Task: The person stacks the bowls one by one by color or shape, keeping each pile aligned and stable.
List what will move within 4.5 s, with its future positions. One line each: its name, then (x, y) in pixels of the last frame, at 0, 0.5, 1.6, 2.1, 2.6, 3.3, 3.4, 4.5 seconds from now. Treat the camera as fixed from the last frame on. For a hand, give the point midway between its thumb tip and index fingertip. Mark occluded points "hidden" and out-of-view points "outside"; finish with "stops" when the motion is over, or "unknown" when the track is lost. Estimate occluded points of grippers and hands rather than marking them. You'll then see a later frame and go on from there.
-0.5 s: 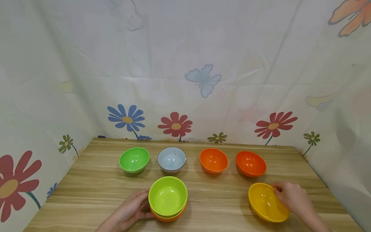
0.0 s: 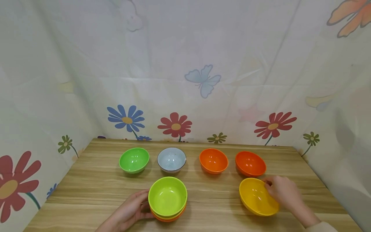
yellow plastic bowl: (259, 197) (247, 190) (215, 177) (199, 172) (182, 176) (171, 187) (171, 189) (168, 194)
right hand: (264, 182) (252, 175) (221, 160) (205, 155) (190, 158) (178, 167) (178, 168) (175, 172)

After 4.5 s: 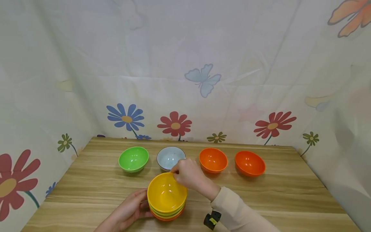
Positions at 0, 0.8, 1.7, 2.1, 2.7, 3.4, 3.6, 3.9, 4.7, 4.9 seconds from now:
right hand: (175, 171) (174, 172) (173, 172) (173, 171) (178, 170) (185, 170) (186, 172) (186, 176) (184, 181) (184, 181)

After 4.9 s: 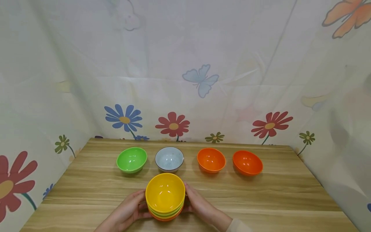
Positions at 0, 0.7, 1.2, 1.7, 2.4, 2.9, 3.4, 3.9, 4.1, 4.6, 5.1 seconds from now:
left hand: (157, 187) (155, 188) (145, 182) (134, 176) (120, 169) (117, 160) (121, 154) (124, 154) (125, 155) stops

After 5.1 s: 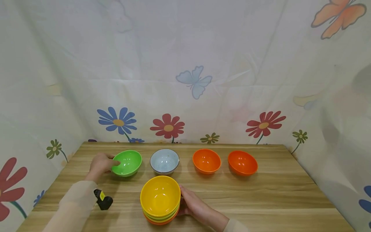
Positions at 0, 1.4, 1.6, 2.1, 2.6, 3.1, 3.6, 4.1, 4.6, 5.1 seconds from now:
green plastic bowl: (126, 164) (127, 164) (127, 164) (126, 166) (123, 168) (125, 167) (127, 166) (131, 167) (141, 175) (149, 183)
left hand: (121, 160) (119, 160) (119, 160) (119, 159) (118, 159) (122, 155) (127, 152) (132, 151) (144, 155) (154, 161)

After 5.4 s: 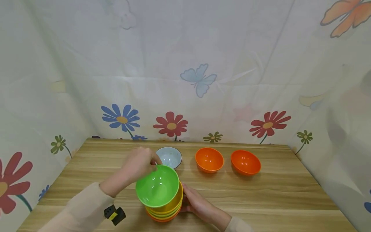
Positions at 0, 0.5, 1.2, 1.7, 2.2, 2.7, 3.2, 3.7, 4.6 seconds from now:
left hand: (162, 165) (166, 170) (167, 171) (167, 171) (167, 172) (167, 172) (167, 172) (168, 172) (163, 161)

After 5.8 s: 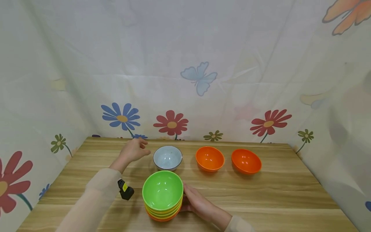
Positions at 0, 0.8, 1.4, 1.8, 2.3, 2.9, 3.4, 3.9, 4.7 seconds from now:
pale blue bowl with dark rim: (168, 158) (168, 158) (168, 158) (168, 158) (168, 158) (167, 158) (166, 159) (164, 160) (160, 155)
left hand: (153, 147) (157, 148) (161, 152) (162, 155) (161, 156) (161, 156) (162, 155) (159, 154) (156, 148)

